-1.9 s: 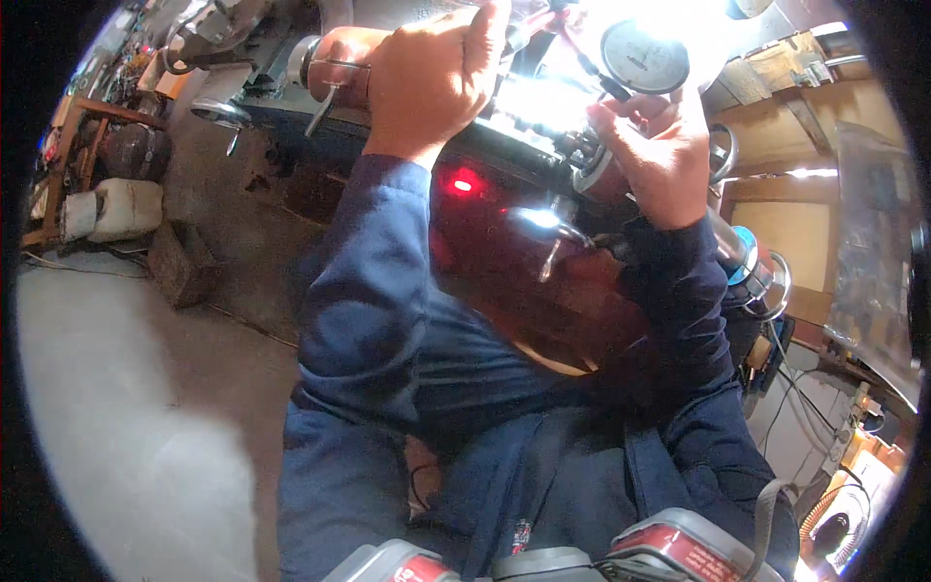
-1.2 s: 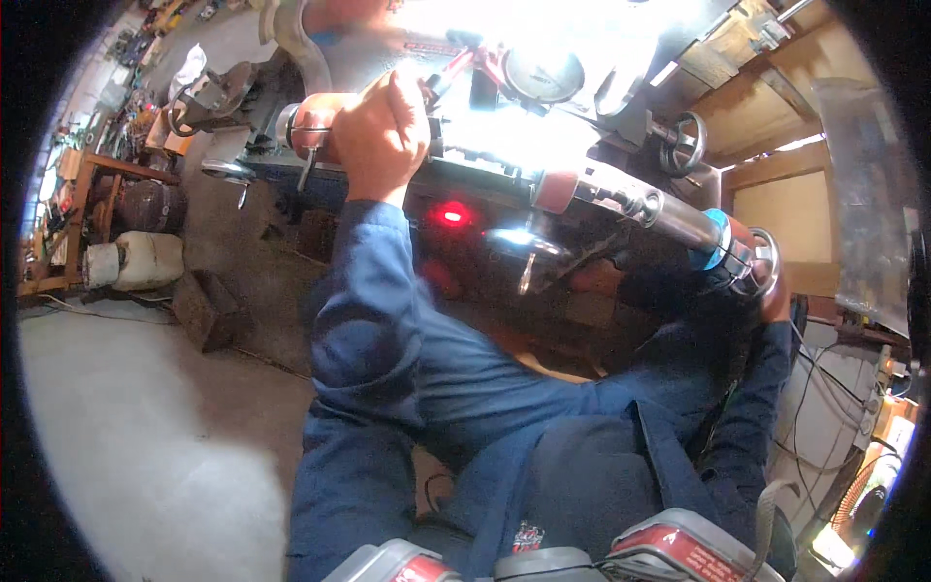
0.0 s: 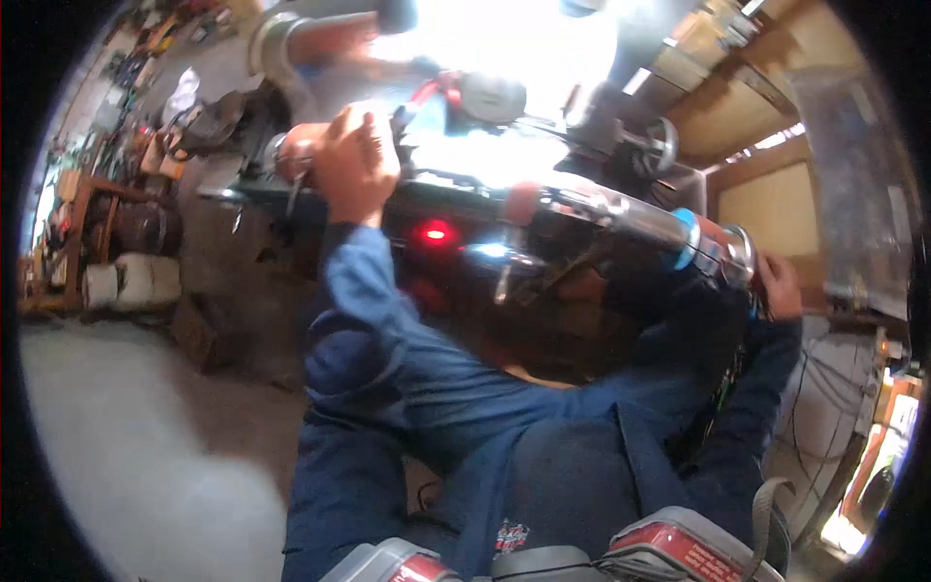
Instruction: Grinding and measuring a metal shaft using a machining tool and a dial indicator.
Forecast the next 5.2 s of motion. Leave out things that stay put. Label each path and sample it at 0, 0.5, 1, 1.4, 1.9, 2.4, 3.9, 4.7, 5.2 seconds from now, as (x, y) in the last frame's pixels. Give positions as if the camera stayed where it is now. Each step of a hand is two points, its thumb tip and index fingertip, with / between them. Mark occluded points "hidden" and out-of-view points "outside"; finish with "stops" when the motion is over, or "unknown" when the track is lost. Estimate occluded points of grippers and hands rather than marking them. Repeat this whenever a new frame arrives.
blue and black hand tool: hidden hidden hidden (770, 387) (623, 273) (369, 185) (437, 171) (438, 181) (382, 197)
left hand: (376, 109)/(383, 111) (313, 133)/(311, 116) (576, 303)/(572, 277) (650, 311)/(655, 295) (635, 292)/(634, 251) (401, 190)/(346, 160) (477, 173)/(452, 153) (479, 180)/(446, 157) (409, 195)/(368, 171)
right hand: (754, 260)/(748, 256) (739, 340)/(756, 322) (720, 404)/(729, 400) (762, 389)/(772, 390) (711, 304)/(738, 274) (739, 235)/(747, 216) (741, 245)/(724, 212) (736, 259)/(727, 216) (739, 257)/(724, 218)

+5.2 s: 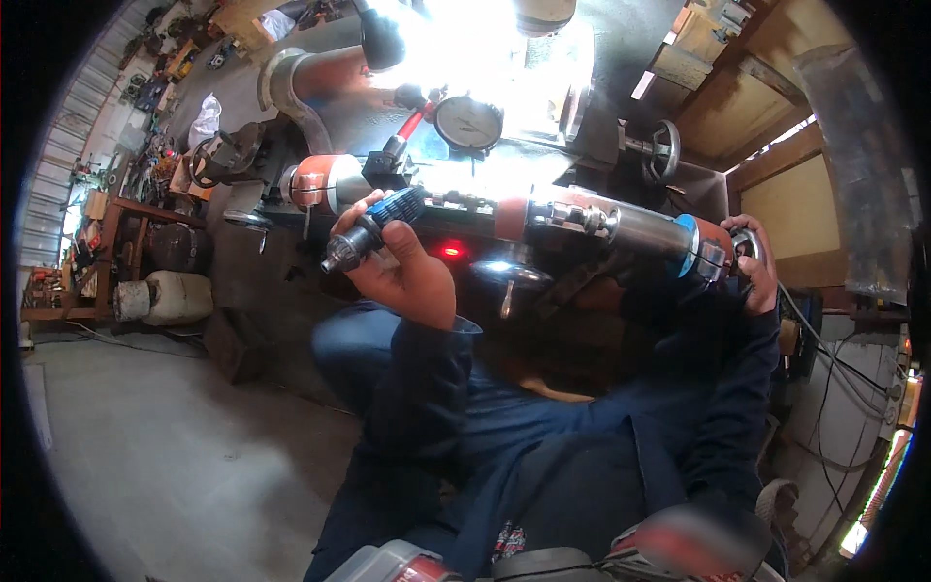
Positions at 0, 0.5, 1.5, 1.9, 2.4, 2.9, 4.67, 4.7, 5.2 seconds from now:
blue and black hand tool: (374, 228) (364, 229) (338, 235) (340, 233) (344, 232) (343, 233) (448, 246) (438, 245) (403, 242)
left hand: (396, 227)/(362, 204) (378, 228)/(350, 207) (336, 236)/(319, 217) (340, 233)/(324, 213) (340, 234)/(326, 215) (341, 235)/(323, 215) (486, 229)/(445, 210) (479, 232)/(436, 214) (444, 230)/(401, 218)
right hand: (749, 263)/(734, 221) (751, 264)/(737, 223) (761, 252)/(763, 242) (760, 250)/(761, 241) (760, 251)/(762, 242) (761, 252)/(762, 243) (746, 268)/(756, 250) (735, 270)/(749, 251) (746, 300)/(748, 292)

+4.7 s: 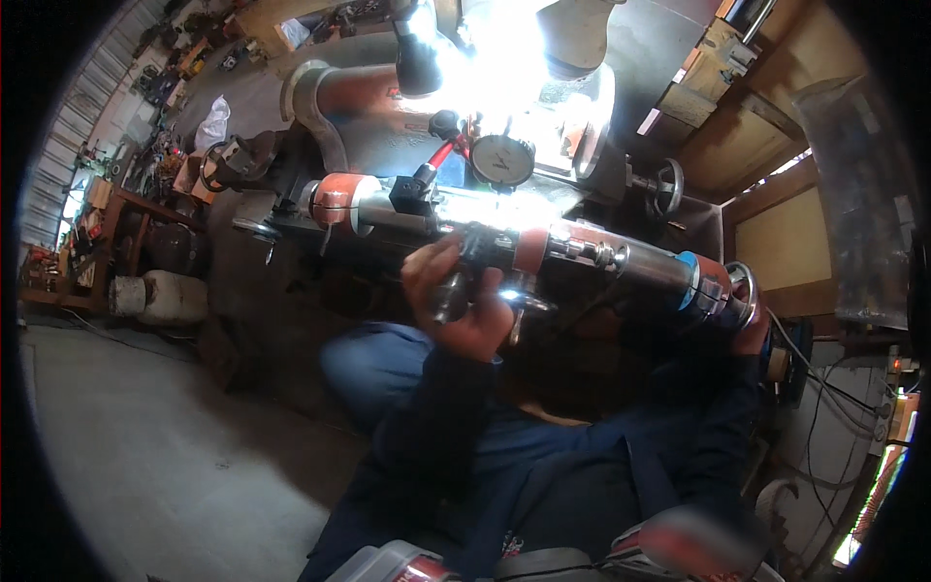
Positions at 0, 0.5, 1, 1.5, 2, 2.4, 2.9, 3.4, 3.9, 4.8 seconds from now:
blue and black hand tool: (460, 274) (427, 269) (439, 264) (447, 258) (469, 249) (444, 266) (446, 265) (442, 266) (443, 266) (466, 263)
left hand: (499, 264)/(459, 243) (468, 260)/(426, 245) (475, 258)/(434, 242) (479, 253)/(445, 231) (506, 246)/(472, 228) (484, 256)/(440, 237) (474, 259)/(436, 243) (475, 259)/(437, 243) (473, 258)/(435, 241) (499, 253)/(463, 233)
right hand: (728, 300)/(742, 282) (738, 328)/(739, 321) (748, 270)/(741, 265) (720, 284)/(717, 271) (720, 275)/(721, 263) (719, 306)/(721, 299) (750, 267)/(740, 266) (756, 300)/(749, 297) (728, 279)/(719, 275) (728, 276)/(723, 270)

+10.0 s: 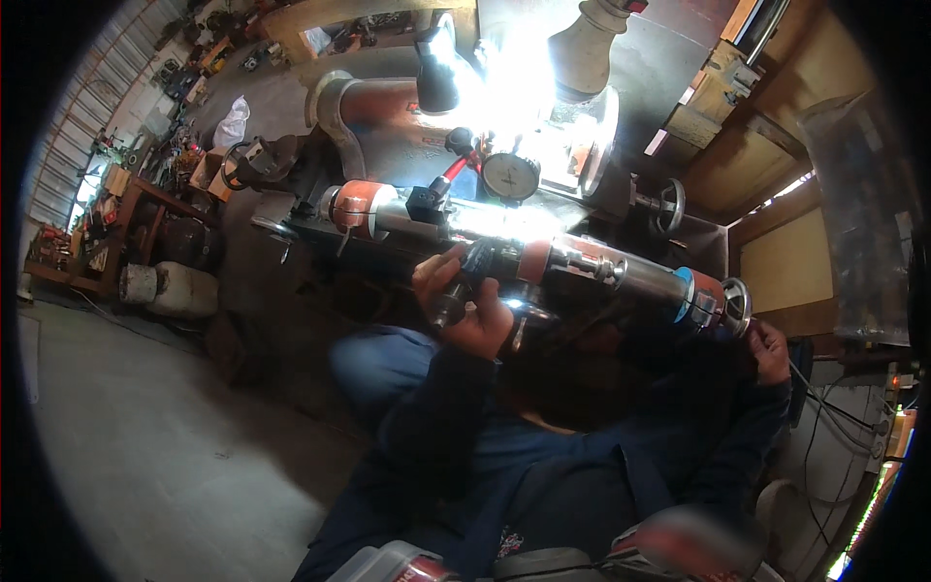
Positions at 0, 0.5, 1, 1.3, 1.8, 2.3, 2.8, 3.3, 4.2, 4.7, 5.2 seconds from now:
blue and black hand tool: (464, 284) (466, 282) (468, 282) (463, 281) (467, 269) (461, 258) (447, 278) (485, 239) (447, 246) (750, 398) hidden
left hand: (494, 280)/(460, 260) (495, 280)/(461, 259) (502, 280)/(456, 259) (495, 278)/(459, 258) (493, 263)/(463, 245) (489, 253)/(463, 241) (471, 276)/(434, 257) (513, 209)/(483, 218) (510, 209)/(459, 187) (694, 392)/(691, 335) (407, 190)/(404, 164)
right hand: (749, 332)/(741, 328) (721, 303)/(713, 301) (757, 292)/(746, 296) (746, 277)/(734, 283) (741, 308)/(743, 275) (741, 313)/(745, 274) (723, 307)/(721, 305) (754, 292)/(748, 291) (756, 344)/(777, 324) (746, 395)/(745, 398) (733, 445)/(737, 460)

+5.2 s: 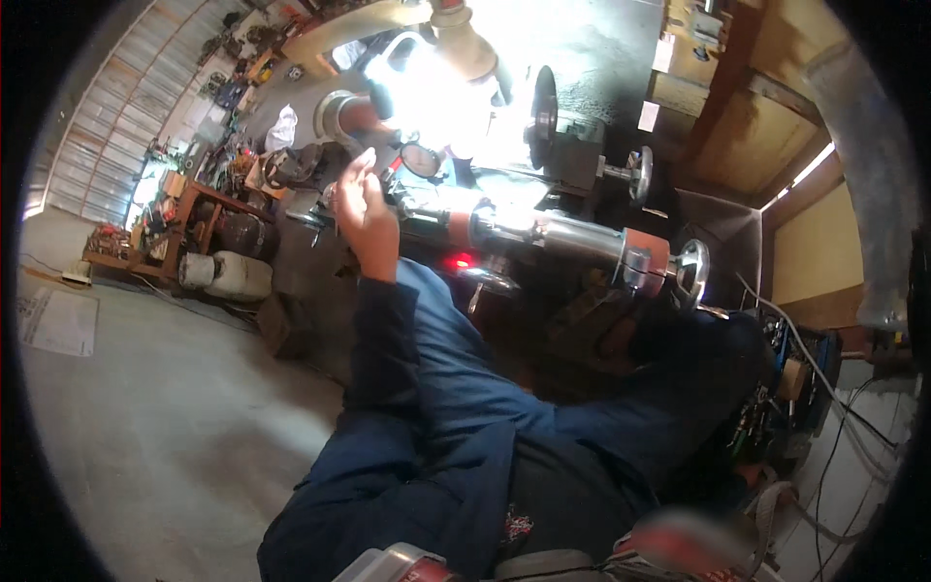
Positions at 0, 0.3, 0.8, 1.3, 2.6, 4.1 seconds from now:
chrome spindle handwheel: (692, 272) (692, 272) (692, 272) (692, 272) (746, 288) (694, 275)
left hand: (368, 177)/(366, 158) (395, 156)/(398, 135) (424, 164)/(414, 166) (395, 159)/(410, 165) (390, 164)/(397, 170) (604, 362)/(622, 324)
right hand: (753, 453)/(756, 471) (779, 471)/(788, 474) (578, 212)/(583, 199) (460, 199)/(474, 187) (767, 287)/(759, 288) (660, 351)/(647, 334)

